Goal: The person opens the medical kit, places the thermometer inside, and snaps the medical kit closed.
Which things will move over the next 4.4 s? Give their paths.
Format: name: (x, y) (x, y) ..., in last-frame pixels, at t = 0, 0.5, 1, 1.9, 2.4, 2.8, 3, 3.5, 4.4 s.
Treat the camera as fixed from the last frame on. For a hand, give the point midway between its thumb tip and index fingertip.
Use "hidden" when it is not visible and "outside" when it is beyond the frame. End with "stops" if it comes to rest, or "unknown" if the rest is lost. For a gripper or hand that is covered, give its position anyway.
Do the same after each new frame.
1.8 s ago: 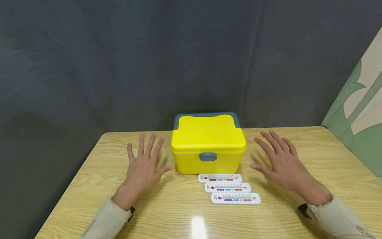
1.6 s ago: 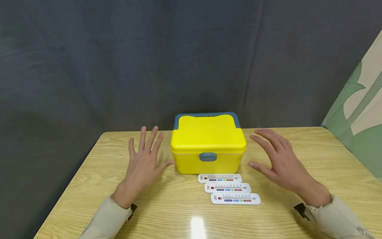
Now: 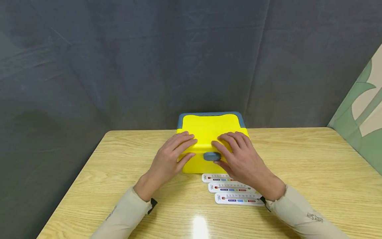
right hand: (219, 155) (220, 159) (219, 159) (219, 165) (219, 170) (219, 171) (219, 171) (219, 171) (243, 151)

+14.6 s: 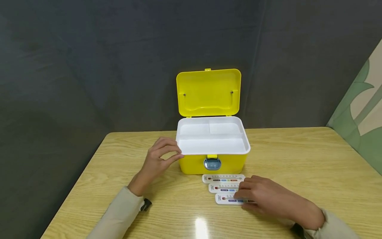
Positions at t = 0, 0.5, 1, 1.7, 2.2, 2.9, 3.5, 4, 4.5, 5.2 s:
right hand: (242, 204) (241, 205) (240, 206) (254, 206) (251, 198) (249, 195) (249, 197) (248, 196) (250, 194) (244, 192)

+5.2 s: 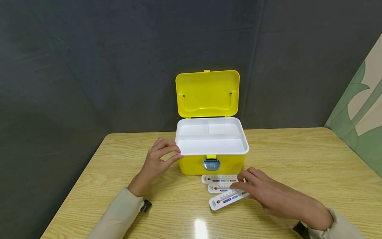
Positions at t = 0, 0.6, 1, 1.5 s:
white thermometer: (233, 197) (230, 195) (230, 190) (226, 180)
right hand: (244, 192) (241, 190) (243, 187) (239, 175)

